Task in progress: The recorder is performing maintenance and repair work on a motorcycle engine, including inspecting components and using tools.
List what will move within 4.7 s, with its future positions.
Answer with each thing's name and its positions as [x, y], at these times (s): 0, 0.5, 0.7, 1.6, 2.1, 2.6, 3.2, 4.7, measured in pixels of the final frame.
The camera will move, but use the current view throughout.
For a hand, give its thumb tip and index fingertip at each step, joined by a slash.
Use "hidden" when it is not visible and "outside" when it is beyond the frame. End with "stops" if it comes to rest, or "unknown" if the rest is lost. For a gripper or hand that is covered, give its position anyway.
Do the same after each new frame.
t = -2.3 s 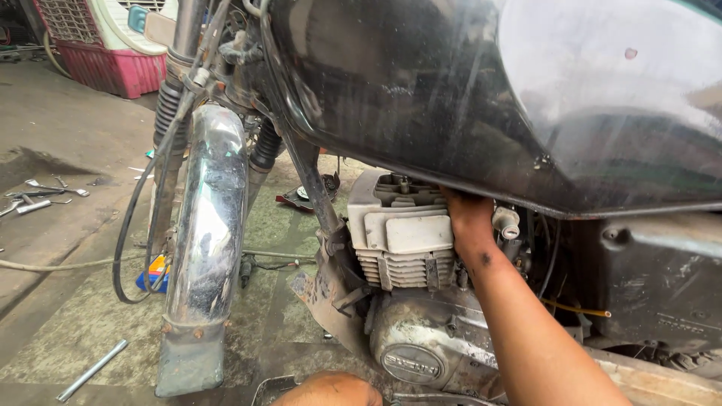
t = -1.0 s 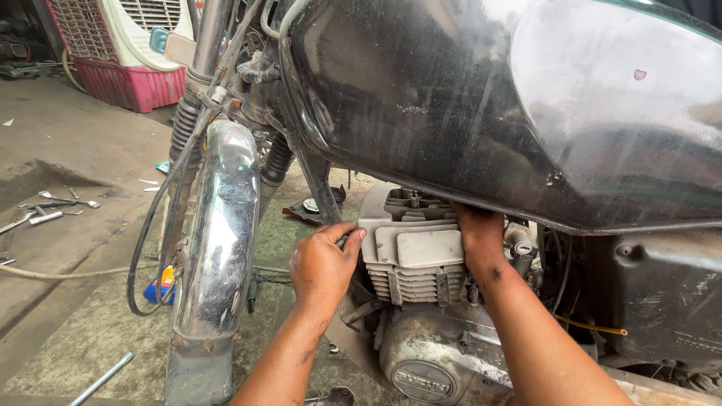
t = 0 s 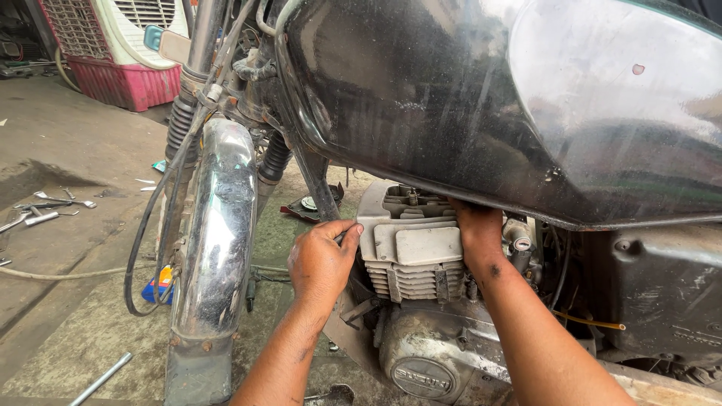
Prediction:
black spark plug cap: [340, 238] [342, 240] [338, 239] [337, 242] [339, 242] [339, 243] [339, 245] [373, 212]
left hand: [359, 230]/[352, 228] [361, 232]/[354, 227] [359, 232]/[352, 228] [358, 235]/[352, 228] [360, 236]/[352, 225] [359, 238]/[352, 225] [360, 242]/[353, 227] [379, 218]/[376, 202]
right hand: [450, 191]/[458, 187] [449, 192]/[464, 185] [450, 194]/[466, 186] [449, 196]/[468, 186] [448, 194]/[467, 185] [449, 199]/[466, 186] [449, 198]/[467, 187] [419, 207]/[426, 203]

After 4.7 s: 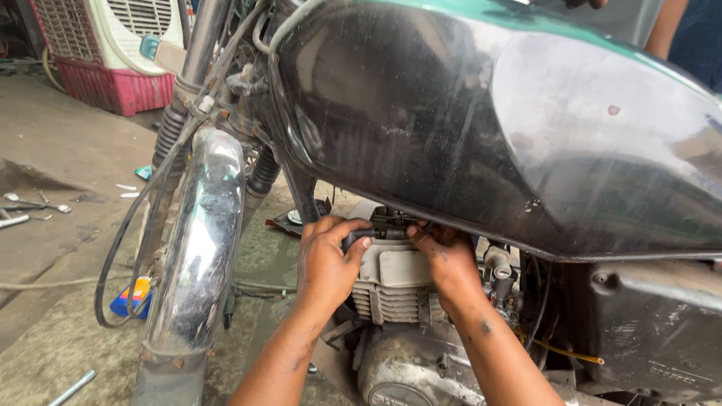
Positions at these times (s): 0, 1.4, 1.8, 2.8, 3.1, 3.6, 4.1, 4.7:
black spark plug cap: [363, 236] [410, 234] [391, 241] [410, 232] [392, 231] [396, 242] [393, 236] [400, 237]
left hand: [369, 242]/[367, 226] [384, 241]/[399, 234] [376, 212]/[371, 226] [398, 251]/[403, 239] [398, 235]/[389, 234] [390, 235]/[397, 249] [383, 225]/[380, 241] [395, 255]/[388, 222]
right hand: [410, 232]/[417, 228] [421, 230]/[422, 219] [425, 231]/[426, 216] [423, 227]/[427, 217] [428, 225]/[431, 216] [423, 224]/[425, 214] [425, 225]/[427, 216] [422, 229]/[422, 220]

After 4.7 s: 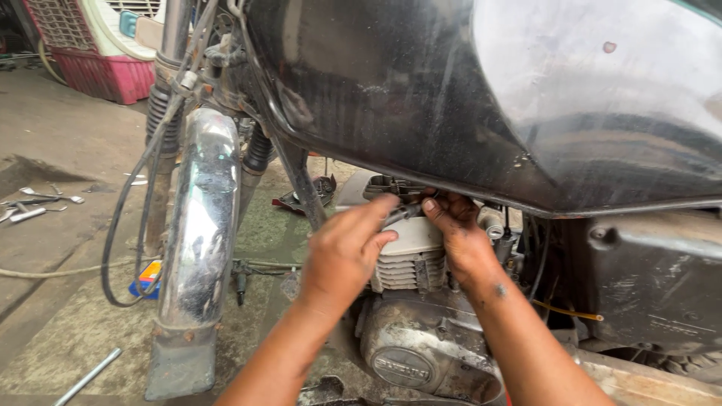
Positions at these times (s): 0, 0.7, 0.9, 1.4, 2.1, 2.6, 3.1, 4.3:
black spark plug cap: [399, 214] [399, 219] [389, 229] [393, 217] [392, 212] [383, 217] [361, 203] [367, 211]
left hand: [393, 233]/[385, 198] [385, 221]/[377, 217] [378, 219]/[379, 241] [399, 236]/[388, 207] [395, 231]/[376, 211] [389, 223]/[376, 236] [375, 209]/[357, 202] [354, 198]/[370, 209]
right hand: [423, 205]/[423, 195] [425, 209]/[427, 199] [426, 210]/[427, 201] [424, 208]/[426, 200] [421, 204]/[420, 194] [420, 201]/[422, 194] [415, 213]/[434, 192] [385, 221]/[390, 205]

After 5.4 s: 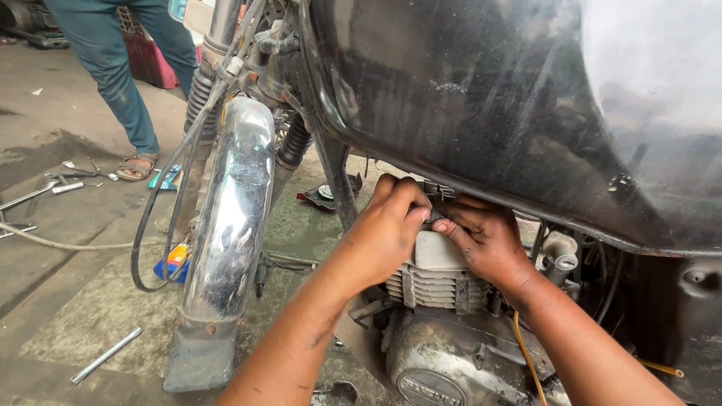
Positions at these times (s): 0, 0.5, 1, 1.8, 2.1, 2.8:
black spark plug cap: [432, 217] [428, 202] [429, 218] [441, 198] hidden hidden
left hand: [424, 213]/[421, 203] [424, 212]/[421, 191] [419, 203]/[423, 233] [437, 187]/[425, 181] [425, 182]/[426, 185] [420, 176]/[422, 180]
right hand: [434, 226]/[438, 212] [444, 218]/[440, 207] [445, 221]/[444, 207] [463, 199]/[474, 181] [482, 202]/[494, 182] [510, 193]/[507, 173]

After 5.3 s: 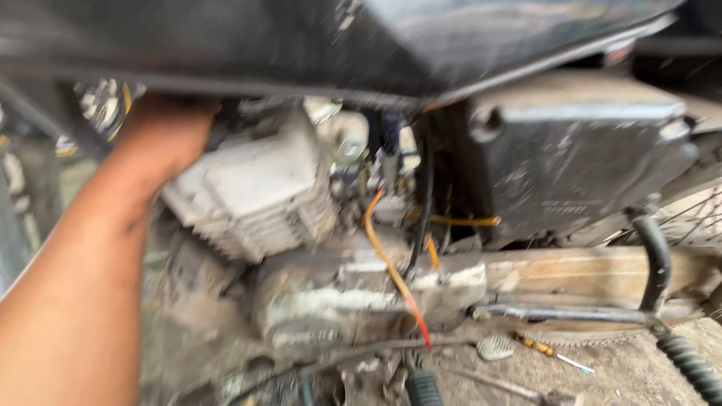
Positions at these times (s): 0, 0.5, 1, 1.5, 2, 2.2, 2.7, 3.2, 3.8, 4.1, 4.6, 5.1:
black spark plug cap: hidden [222, 133] [211, 151] stops
pale green cloth rag: hidden hidden hidden hidden hidden hidden [357, 347] [290, 354] [348, 397] [381, 382] [358, 363] [360, 337]
left hand: [211, 95]/[197, 88] [211, 107]/[201, 101] [238, 169]/[222, 153] [336, 323]/[326, 300] [331, 375]/[349, 328] [315, 360]/[313, 331] [316, 318]/[340, 313] [348, 372]/[351, 346] outside outside [340, 332]/[360, 316] [355, 299]/[383, 294]

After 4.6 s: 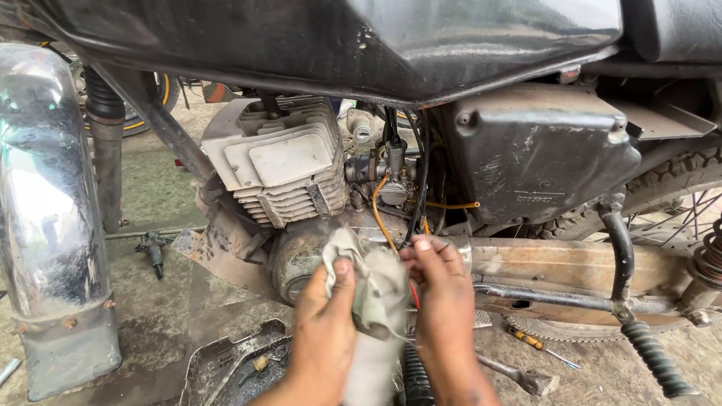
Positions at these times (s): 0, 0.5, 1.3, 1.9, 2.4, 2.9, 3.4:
pale green cloth rag: [372, 304] [377, 279] [368, 235] [403, 309] [394, 316] [370, 295] outside
left hand: [359, 275]/[377, 267] [375, 248]/[400, 251] [373, 251]/[375, 241] [375, 305]/[371, 280] [369, 318]/[381, 295] [359, 308]/[351, 238] [363, 256]/[333, 222]
right hand: [424, 244]/[416, 243] [376, 270]/[397, 228] [349, 309]/[374, 248] [354, 322]/[348, 284] [357, 353]/[352, 313] [384, 282]/[370, 267] outside/[233, 385]

